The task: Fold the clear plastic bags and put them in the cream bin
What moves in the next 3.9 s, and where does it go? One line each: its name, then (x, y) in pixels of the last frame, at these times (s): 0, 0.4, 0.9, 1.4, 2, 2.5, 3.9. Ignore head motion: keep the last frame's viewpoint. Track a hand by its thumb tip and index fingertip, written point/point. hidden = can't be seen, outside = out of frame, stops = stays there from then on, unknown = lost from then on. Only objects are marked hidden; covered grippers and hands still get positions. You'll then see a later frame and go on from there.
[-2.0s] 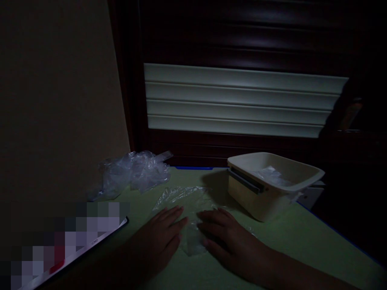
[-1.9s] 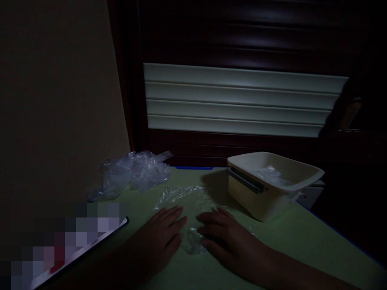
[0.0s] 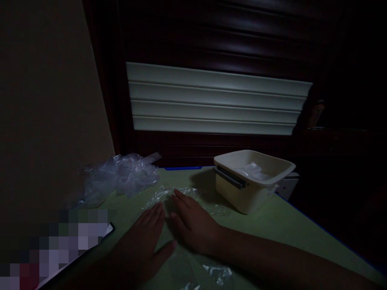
left hand: (171, 245)/(168, 214) (174, 244)/(165, 212) (175, 243)/(166, 211) (174, 242)/(167, 211) (174, 250)/(171, 215) (161, 271)/(184, 252) (174, 258)/(186, 232)
right hand: (174, 218)/(171, 199) (189, 213)/(189, 196) (204, 213)/(204, 197) (198, 255)/(197, 217) outside/(186, 282) (193, 273)/(194, 282) (202, 243)/(196, 216)

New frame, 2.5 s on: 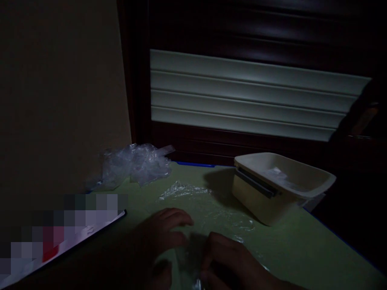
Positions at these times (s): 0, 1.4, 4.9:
left hand: (168, 264)/(193, 249) (181, 252)/(196, 229) (187, 273)/(180, 275)
right hand: (202, 274)/(203, 284) (213, 244)/(210, 215) (215, 278)/(204, 274)

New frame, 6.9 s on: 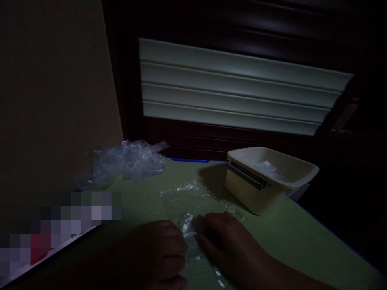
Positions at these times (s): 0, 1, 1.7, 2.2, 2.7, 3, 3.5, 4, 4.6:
left hand: (185, 279)/(181, 276) (185, 265)/(189, 261) (188, 273)/(178, 270) (185, 269)/(182, 268) (184, 257)/(180, 265) (184, 252)/(182, 259) (186, 261)/(187, 268) (186, 266)/(190, 260) (185, 261)/(179, 268)
right hand: (204, 236)/(206, 242) (209, 238)/(205, 243) (203, 281)/(185, 244) outside/(186, 239) (211, 238)/(201, 217) (210, 226)/(205, 221) (211, 262)/(205, 256) (212, 269)/(206, 276) (206, 281)/(200, 286)

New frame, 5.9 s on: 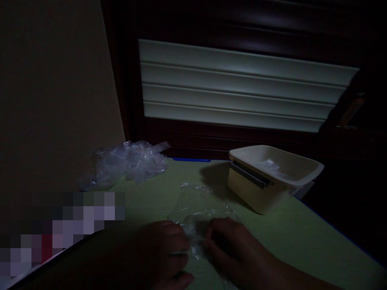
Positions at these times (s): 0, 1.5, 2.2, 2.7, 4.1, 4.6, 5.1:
left hand: (190, 274)/(180, 273) (188, 271)/(182, 268) (190, 268)/(191, 265) (191, 268)/(194, 264) (190, 278)/(189, 270) (191, 264)/(183, 271) (193, 280)/(181, 273)
right hand: (210, 245)/(210, 249) (217, 239)/(216, 232) (213, 250)/(202, 245) (208, 275)/(195, 226) (218, 288)/outside outside/(203, 276) (210, 252)/(210, 263)

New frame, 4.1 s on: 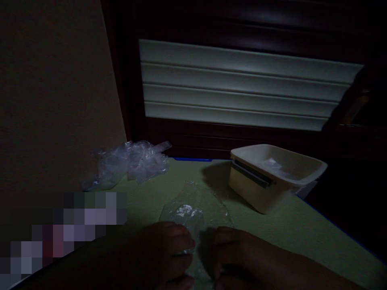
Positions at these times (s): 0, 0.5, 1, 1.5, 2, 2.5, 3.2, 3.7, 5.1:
clear plastic bag: (198, 227) (199, 228) (198, 228) (198, 224) (196, 224) (197, 223) (198, 223) (196, 223) (191, 223)
left hand: (193, 277)/(191, 269) (193, 263)/(186, 270) (196, 279)/(183, 273) (198, 287)/(190, 275) (191, 289)/(179, 276) (189, 286)/(185, 273) (186, 243)/(181, 242) (180, 234)/(179, 239) (189, 264)/(186, 263)
right hand: (221, 287)/outside outside/(205, 275) (212, 251)/(212, 262) (216, 246)/(215, 247) (216, 245)/(211, 253) (202, 274)/(193, 265) (205, 269)/(193, 260) (229, 239)/(209, 226) (212, 249)/(212, 256)

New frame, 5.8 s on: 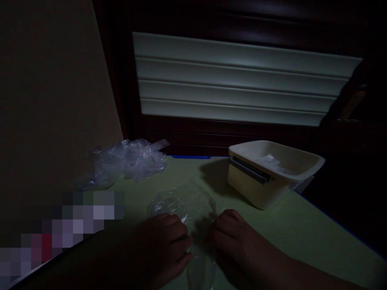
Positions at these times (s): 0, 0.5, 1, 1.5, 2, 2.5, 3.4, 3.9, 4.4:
clear plastic bag: (192, 225) (189, 218) (190, 217) (188, 215) (188, 216) (190, 217) (189, 225) (196, 234) (199, 240)
left hand: (188, 252)/(187, 255) (192, 271)/(189, 266) (191, 289)/(195, 265) (197, 289)/(200, 264) (192, 281)/(194, 272) (190, 250)/(197, 236) (170, 206)/(177, 212) (180, 231)/(182, 226) (185, 240)/(185, 238)
right hand: (216, 245)/(210, 256) (209, 250)/(210, 260) (208, 240)/(207, 235) (207, 231)/(209, 233) (205, 254)/(203, 259) (204, 258)/(200, 256) (217, 225)/(215, 232) (224, 218)/(216, 225) (218, 226)/(210, 232)

